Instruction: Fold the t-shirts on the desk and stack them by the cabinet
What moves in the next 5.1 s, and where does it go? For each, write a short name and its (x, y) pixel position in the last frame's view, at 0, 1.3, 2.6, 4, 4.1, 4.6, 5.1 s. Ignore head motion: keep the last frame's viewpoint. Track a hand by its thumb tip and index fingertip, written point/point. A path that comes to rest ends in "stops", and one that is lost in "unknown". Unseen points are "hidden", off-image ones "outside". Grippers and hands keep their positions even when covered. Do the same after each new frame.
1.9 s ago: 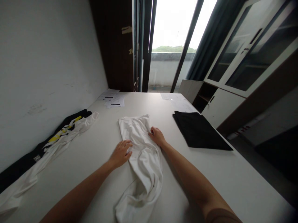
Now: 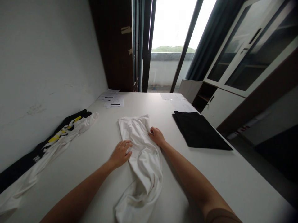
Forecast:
left hand: (130, 152)/(133, 147) (130, 152)/(133, 147) (130, 152)/(133, 147) (130, 152)/(133, 147) (130, 152)/(133, 147) (129, 150)/(132, 146) (126, 139)/(125, 135)
right hand: (150, 134)/(151, 133) (150, 134)/(151, 134) (150, 134)/(151, 134) (150, 134)/(151, 133) (150, 134)/(151, 133) (150, 134)/(151, 134) (156, 129)/(156, 127)

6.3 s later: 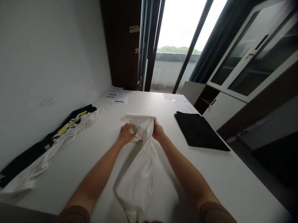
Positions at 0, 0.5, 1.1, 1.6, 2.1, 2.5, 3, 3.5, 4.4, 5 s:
white t-shirt: (141, 158) (144, 146) (145, 150) (145, 157) (129, 132) (132, 134) (134, 139) (139, 144) (139, 147) (136, 146)
left hand: (134, 132)/(133, 126) (131, 132)/(133, 129) (143, 140)/(143, 135) (135, 144)/(133, 143) (109, 131)/(111, 127) (132, 161)/(137, 153) (150, 180)/(158, 176) (135, 163)/(136, 159) (114, 155)/(119, 151) (106, 149)/(103, 152)
right hand: (153, 118)/(150, 119) (176, 120)/(174, 118) (147, 134)/(149, 132) (163, 113)/(161, 116) (176, 120)/(173, 121) (151, 127)/(151, 123) (147, 127)/(149, 124) (154, 127)/(156, 123) (157, 128)/(157, 124) (157, 128)/(158, 124)

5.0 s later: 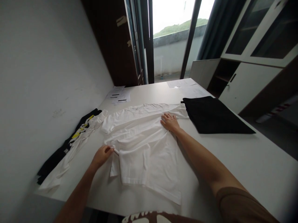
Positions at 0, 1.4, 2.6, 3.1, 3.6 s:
white t-shirt: (141, 141) (138, 146) (146, 144) (148, 142) (145, 139)
left hand: (113, 148)/(111, 151) (118, 138)/(120, 137) unknown
right hand: (162, 121)/(162, 117) (161, 122)/(161, 119) (152, 111)/(153, 107) (155, 108)/(157, 104) (163, 102)/(163, 103)

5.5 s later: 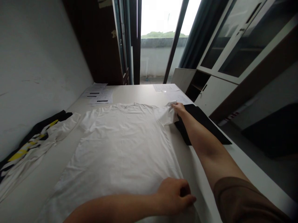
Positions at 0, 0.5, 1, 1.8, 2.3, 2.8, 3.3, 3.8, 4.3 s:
white t-shirt: (125, 152) (124, 159) (126, 166) (109, 176) (111, 168) (111, 165) (113, 159) stops
left hand: (197, 203)/(190, 199) (196, 210)/(198, 200) outside outside outside/(125, 222) outside/(120, 211) (120, 191)/(127, 185) (117, 189)/(126, 181) (123, 196)/(128, 191)

